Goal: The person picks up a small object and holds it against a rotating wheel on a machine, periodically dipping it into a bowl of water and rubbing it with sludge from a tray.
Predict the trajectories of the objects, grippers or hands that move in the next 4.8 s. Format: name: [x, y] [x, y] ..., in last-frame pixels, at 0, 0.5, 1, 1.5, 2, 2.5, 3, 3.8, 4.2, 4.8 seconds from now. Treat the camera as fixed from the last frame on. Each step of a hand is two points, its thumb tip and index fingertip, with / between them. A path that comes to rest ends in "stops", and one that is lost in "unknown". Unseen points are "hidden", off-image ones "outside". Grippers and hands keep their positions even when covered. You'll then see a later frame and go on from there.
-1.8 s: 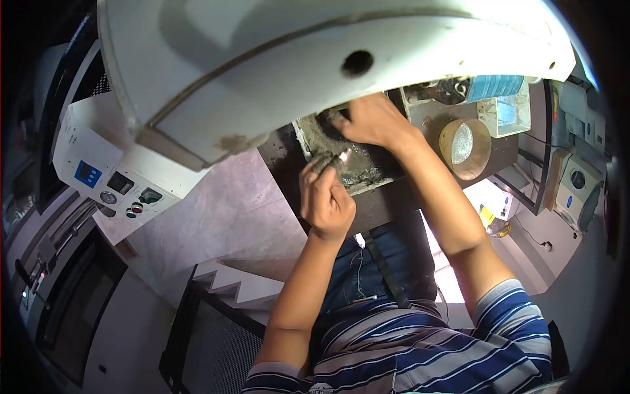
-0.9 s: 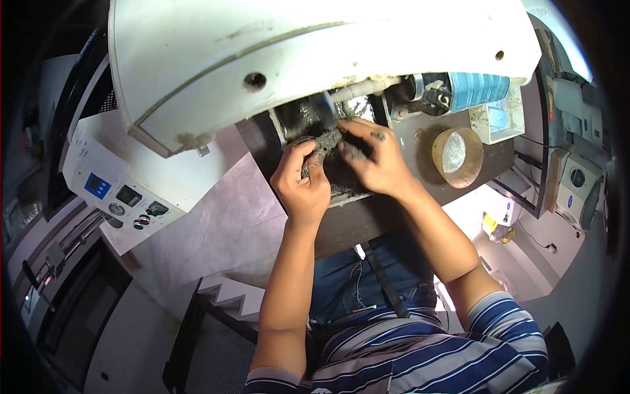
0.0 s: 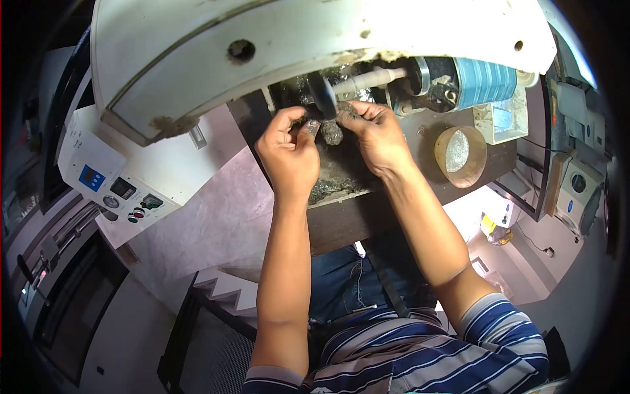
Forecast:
small pink and white dental piece: [317, 120] [317, 120] [320, 121] [327, 123] [325, 124] [330, 125] [328, 124] [325, 121] stops
left hand: [307, 127]/[306, 113] [305, 132]/[304, 118] [310, 134]/[307, 118] [313, 136]/[309, 116] [317, 136]/[312, 120] [319, 139]/[314, 121] [317, 139]/[313, 121] [305, 132]/[304, 117] [304, 136]/[305, 121] [313, 132]/[308, 121]
right hand: [334, 116]/[327, 111] [333, 120]/[326, 116] [338, 125]/[332, 118] [337, 126]/[333, 119] [338, 129]/[334, 122] [343, 128]/[338, 122] [341, 127]/[336, 122] [336, 123]/[329, 116] [336, 129]/[330, 121] [335, 128]/[331, 123]

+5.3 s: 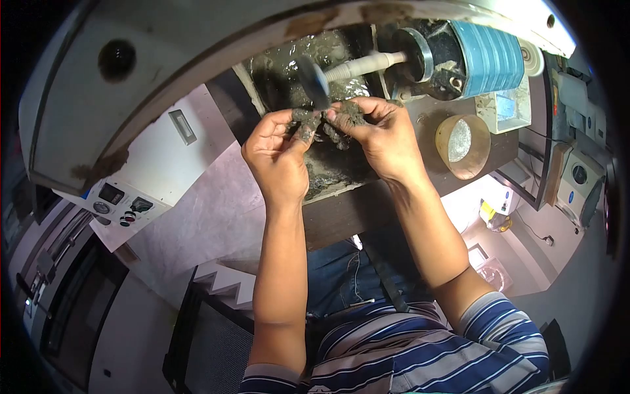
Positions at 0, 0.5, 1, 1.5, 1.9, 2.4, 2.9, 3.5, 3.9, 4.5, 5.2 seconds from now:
small pink and white dental piece: [320, 115] [316, 115] [313, 111] [314, 112] [312, 113] [314, 113] [320, 127] [322, 134] [319, 134] [321, 142] [328, 141]
left hand: [309, 127]/[303, 114] [297, 127]/[296, 116] [295, 124]/[295, 107] [299, 123]/[297, 110] [302, 121]/[298, 107] [300, 125]/[299, 109] [300, 142]/[298, 133] [300, 155]/[304, 152] [301, 155]/[303, 156] [321, 162]/[302, 137] [322, 150]/[317, 137]
right hand: [333, 118]/[329, 112] [328, 119]/[325, 114] [328, 113]/[323, 103] [329, 116]/[324, 107] [331, 111]/[326, 101] [330, 114]/[325, 105] [331, 132]/[327, 119] [349, 148]/[333, 125] [366, 164]/[349, 139] [348, 160]/[346, 133] [358, 154]/[360, 120]

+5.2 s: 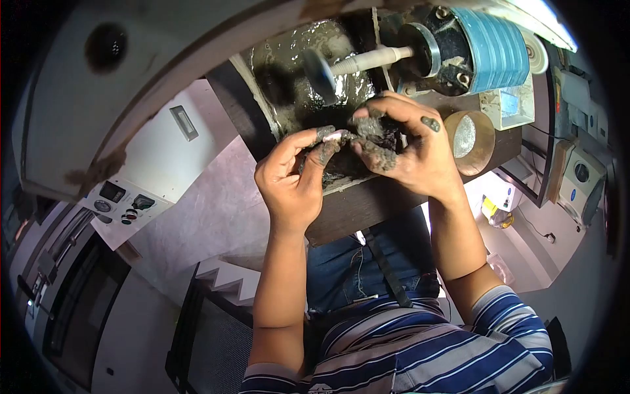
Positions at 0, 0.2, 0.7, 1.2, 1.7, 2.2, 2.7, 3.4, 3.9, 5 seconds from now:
small pink and white dental piece: [335, 136] [327, 129] [320, 106] [318, 106] [318, 107] [324, 108] stops
left hand: [328, 145]/[323, 132] [322, 136]/[319, 127] [316, 110]/[311, 102] [314, 111]/[308, 102] [316, 109]/[310, 104] [327, 119]/[319, 107] [328, 122]/[319, 114] [328, 123]/[319, 116] stops
right hand: [365, 150]/[367, 115] [379, 149]/[378, 112] [361, 123]/[351, 97] [356, 121]/[347, 100] [354, 120]/[347, 101] [369, 113]/[345, 92] [367, 110]/[348, 93] [368, 110]/[349, 90] stops

